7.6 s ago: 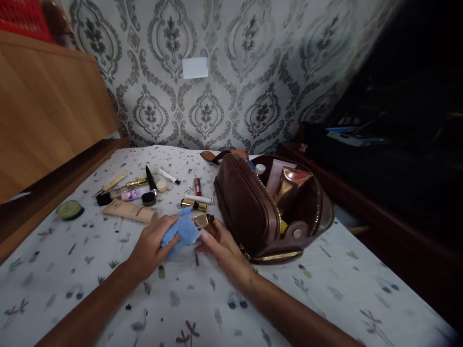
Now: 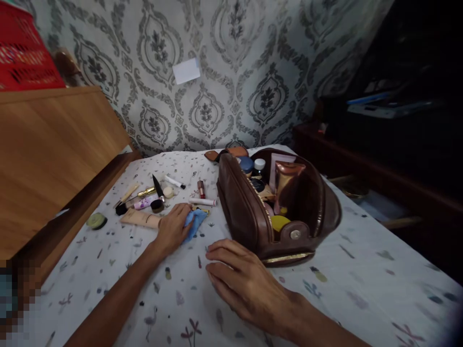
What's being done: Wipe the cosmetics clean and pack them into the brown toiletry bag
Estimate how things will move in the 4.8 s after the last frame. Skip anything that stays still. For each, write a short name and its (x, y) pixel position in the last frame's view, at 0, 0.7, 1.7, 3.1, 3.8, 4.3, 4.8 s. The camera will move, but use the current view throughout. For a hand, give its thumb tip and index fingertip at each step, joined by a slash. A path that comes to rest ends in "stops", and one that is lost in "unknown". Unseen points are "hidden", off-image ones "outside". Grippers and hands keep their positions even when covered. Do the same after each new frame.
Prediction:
blue cleaning cloth: (194, 223) (175, 200) (181, 249) (179, 257) (185, 258) (180, 268) (183, 281)
small jar with black lid: (157, 205) hidden hidden (199, 245) (199, 245) (195, 256) (195, 254)
left hand: (193, 216)/(195, 211) (174, 193)/(175, 191) (188, 239)/(189, 234) (187, 243)/(190, 246) (199, 258)/(196, 244) (190, 257)/(187, 257) (184, 258)/(186, 254)
right hand: (212, 273)/(205, 279) (193, 262)/(184, 267) (189, 252)/(190, 232) (187, 259)/(188, 231) (191, 249)/(190, 232) (190, 259)/(184, 240) (193, 273)/(187, 237)

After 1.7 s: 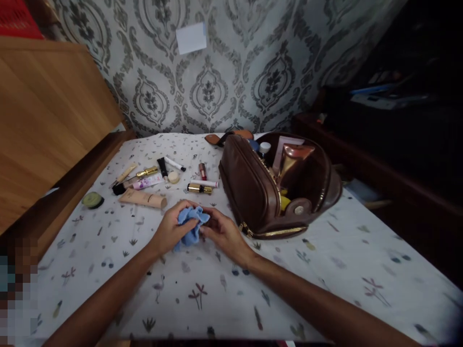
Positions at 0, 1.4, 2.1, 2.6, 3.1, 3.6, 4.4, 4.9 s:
blue cleaning cloth: (190, 226) (188, 233) (193, 234) (189, 242) (190, 255) (196, 252) (205, 248) (202, 246)
small jar with black lid: hidden (207, 222) (207, 223) (202, 233) (201, 229) (289, 166) hidden hidden
left hand: (197, 216)/(196, 212) (196, 220)/(198, 223) (208, 233)/(203, 222) (199, 232)/(194, 233) (191, 234)/(190, 231) unknown
right hand: (197, 228)/(196, 211) (197, 234)/(195, 210) (202, 225)/(196, 211) (203, 233)/(192, 217) (206, 245)/(198, 214) (299, 180)/(299, 145) (280, 189)/(268, 181) (275, 189)/(267, 187)

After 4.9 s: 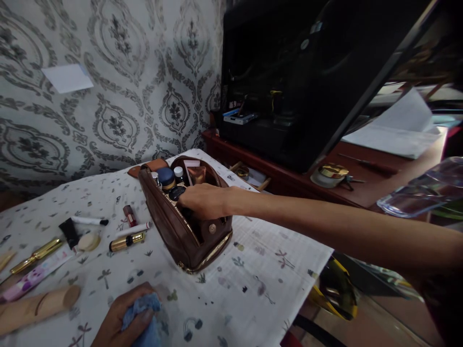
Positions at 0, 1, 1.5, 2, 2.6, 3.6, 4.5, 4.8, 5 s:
blue cleaning cloth: (145, 320) (143, 320) (145, 324) (108, 307) (62, 286) (122, 313) (104, 325) (101, 330) (112, 328)
small jar with cream lid: (88, 242) (88, 242) (88, 242) (88, 242) (88, 242) (126, 279) (106, 302) (105, 298) (111, 283)
right hand: (191, 213)/(186, 213) (195, 201)/(189, 207) (191, 206)/(182, 217) outside (116, 310)/(111, 317) (120, 274)/(122, 287) (102, 330)/(105, 291) (108, 323)/(105, 286) (111, 296)/(115, 280)

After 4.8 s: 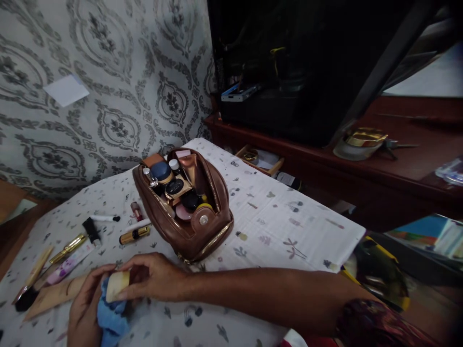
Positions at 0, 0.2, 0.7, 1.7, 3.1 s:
blue cleaning cloth: (111, 312) (122, 310) (126, 318) (112, 324) (118, 311)
small jar with cream lid: (120, 284) (124, 272) (127, 277) (125, 316) (140, 270)
left hand: (109, 271)/(113, 267) (107, 278)/(114, 264) (132, 282)/(120, 268) (120, 284)/(127, 278) (127, 289)/(131, 264)
right hand: (107, 308)/(112, 276) (109, 285)/(120, 271) (118, 266)/(127, 278) (119, 291)/(120, 286) (114, 287)/(125, 261)

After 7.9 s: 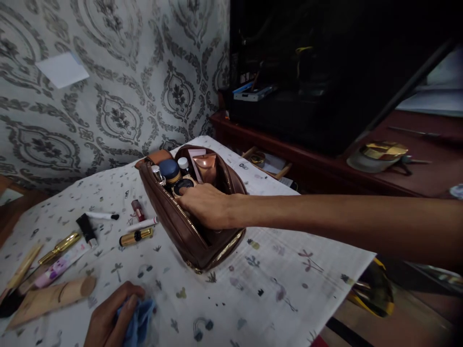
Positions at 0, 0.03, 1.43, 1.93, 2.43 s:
right hand: (190, 210)/(186, 212) (190, 210)/(184, 211) (198, 220)/(202, 227) (226, 260)/(212, 259) (222, 262)/(218, 271)

